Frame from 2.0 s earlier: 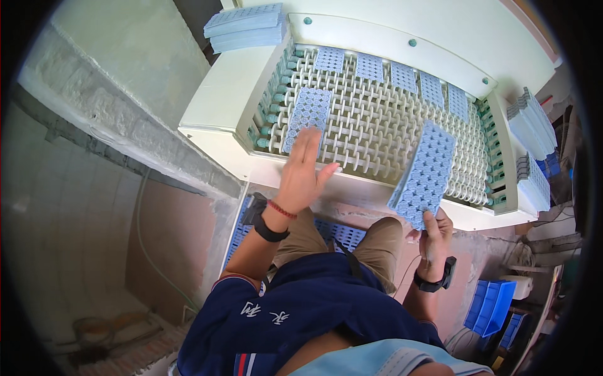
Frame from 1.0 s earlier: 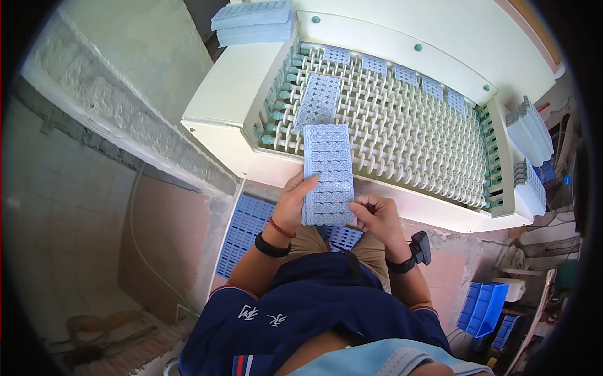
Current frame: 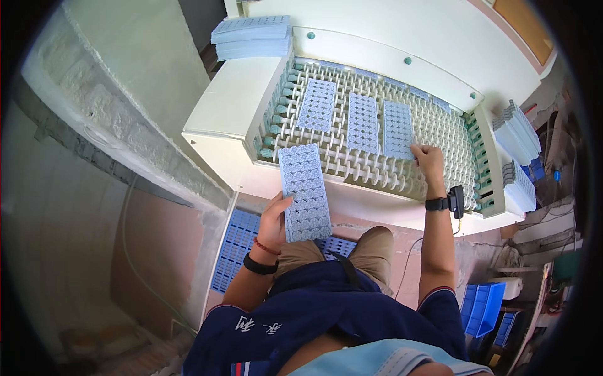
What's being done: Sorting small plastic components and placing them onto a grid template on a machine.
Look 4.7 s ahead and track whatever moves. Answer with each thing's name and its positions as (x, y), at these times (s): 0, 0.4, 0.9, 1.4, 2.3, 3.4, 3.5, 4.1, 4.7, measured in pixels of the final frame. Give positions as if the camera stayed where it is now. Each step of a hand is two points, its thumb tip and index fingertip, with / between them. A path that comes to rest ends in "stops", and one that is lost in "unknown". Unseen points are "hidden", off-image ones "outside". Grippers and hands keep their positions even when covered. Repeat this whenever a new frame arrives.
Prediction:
stack of light blue perforated sheets: (304, 192) (322, 191) (319, 186) (316, 199) (331, 185) (417, 165) (427, 167) (460, 176) (515, 187)
light blue perforated sheet: (398, 130) (406, 91) stops
light blue perforated sheet: hidden (430, 141) (434, 102) stops
light blue perforated sheet: hidden hidden (416, 146) (458, 142) (459, 121) stops
light blue perforated sheet: hidden hidden hidden hidden hidden (317, 137) (317, 139) (324, 124) (328, 111)
light blue perforated sheet: hidden hidden hidden hidden hidden (366, 151) (367, 148) (372, 104) (372, 104)
light blue perforated sheet: hidden hidden hidden hidden hidden hidden hidden (463, 174) (452, 128)
left hand: (291, 198)/(303, 185) (309, 200)/(317, 187) (311, 191)/(319, 180) (295, 203)/(312, 194) (315, 186)/(325, 184) (347, 186)/(344, 156) (360, 201)/(363, 171) (339, 182)/(328, 147) unknown
right hand: (414, 146)/(415, 154) (442, 159)/(444, 162) (431, 167)/(426, 169) (442, 165)/(444, 166) (348, 215)/(348, 218) (434, 184)/(430, 189) (440, 186)/(437, 191) (474, 194)/(475, 198) (508, 210)/(505, 208)

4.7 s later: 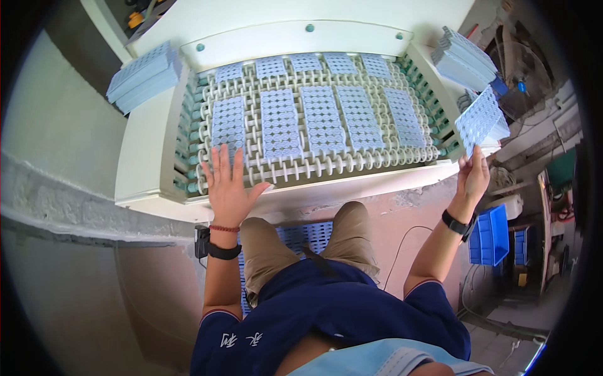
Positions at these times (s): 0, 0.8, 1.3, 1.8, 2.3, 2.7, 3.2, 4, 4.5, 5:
stack of light blue perforated sheets: (479, 120) (492, 115) hidden hidden hidden hidden hidden hidden hidden hidden
stack of light blue perforated sheets: hidden hidden (492, 119) (376, 145) (257, 216) (234, 231) (234, 232) (238, 226) (253, 212) (252, 221)
light blue perforated sheet: (225, 127) (216, 106) stops
light blue perforated sheet: hidden hidden hidden hidden hidden (261, 177) (202, 175) (201, 133) stops
light blue perforated sheet: hidden hidden hidden hidden hidden hidden hidden (305, 141) (272, 140) (272, 140)
light blue perforated sheet: hidden hidden hidden hidden hidden hidden hidden hidden (268, 185) (326, 125)
right hand: (478, 148)/(474, 146) (475, 111)/(482, 122) (492, 124)/(488, 127) (391, 181)/(387, 172) (291, 231)/(291, 227) (310, 178)/(312, 184) (255, 177)/(257, 180) (334, 126)/(335, 128) (314, 173)/(314, 175) (414, 112)/(419, 115)

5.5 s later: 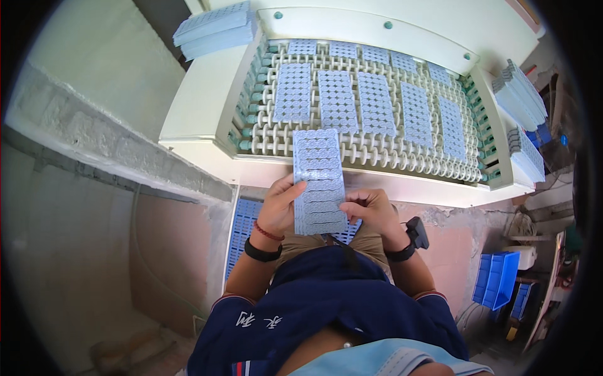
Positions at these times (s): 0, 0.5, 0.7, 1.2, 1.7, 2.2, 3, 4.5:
stack of light blue perforated sheets: (318, 181) (323, 175) (325, 174) (327, 168) (345, 152) (394, 147) hidden hidden
light blue perforated sheet: hidden (299, 160) (300, 161) (301, 155) (292, 146) (290, 140) (301, 71) (301, 71)
light blue perforated sheet: hidden hidden hidden hidden hidden hidden (531, 156) (449, 118)
left hand: (302, 182)/(315, 172) (296, 186)/(315, 179) (297, 196)/(317, 192) (299, 196)/(312, 195) (267, 163)/(281, 164) (257, 169)/(276, 174) (255, 176)/(271, 181) (223, 191)/(247, 170)
right hand: (345, 204)/(344, 203) (342, 197)/(339, 199) (342, 196)/(340, 198) (345, 195)/(342, 197) (365, 176)/(362, 179) (419, 170)/(416, 172) (522, 151)/(526, 165) (350, 233)/(345, 192)

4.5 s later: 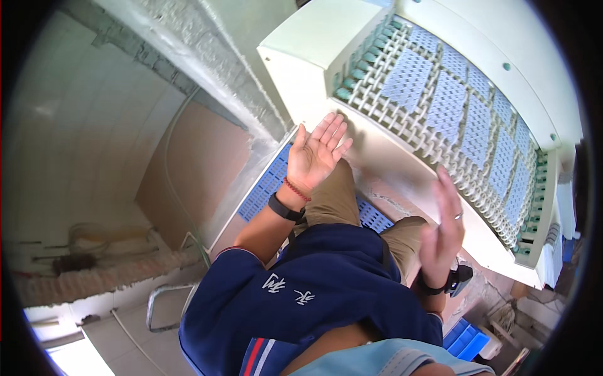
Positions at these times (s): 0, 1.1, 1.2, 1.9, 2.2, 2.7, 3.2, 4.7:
left hand: (300, 124)/(333, 117) (306, 179)/(308, 166) (307, 182)/(309, 168) (399, 213)/(414, 202) (397, 220)/(411, 211) (354, 204)/(362, 192) (321, 217)/(327, 204) (383, 247)/(399, 233)
right hand: (424, 225)/(435, 185) (381, 211)/(377, 201) (389, 215)/(386, 206) (376, 347)/(378, 346) (380, 346)/(381, 345) (422, 322)/(424, 319) (404, 222)/(406, 219) (427, 270)/(412, 254)

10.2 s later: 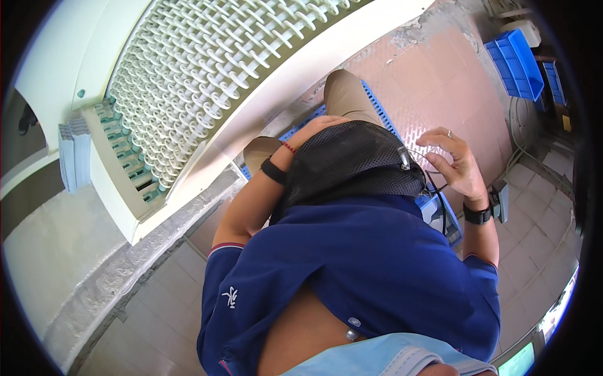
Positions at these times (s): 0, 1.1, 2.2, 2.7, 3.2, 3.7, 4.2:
left hand: (342, 122)/(351, 122) (332, 164)/(330, 158) (316, 158)/(312, 156) (282, 172)/(279, 171) (290, 164)/(285, 163) (297, 168)/(292, 166) (301, 175)/(293, 160)
right hand: (430, 157)/(421, 144) (410, 214)/(405, 199) (421, 194)/(416, 181) (413, 191)/(413, 179) (404, 190)/(407, 181) (372, 155)/(363, 148) (308, 156)/(302, 148)

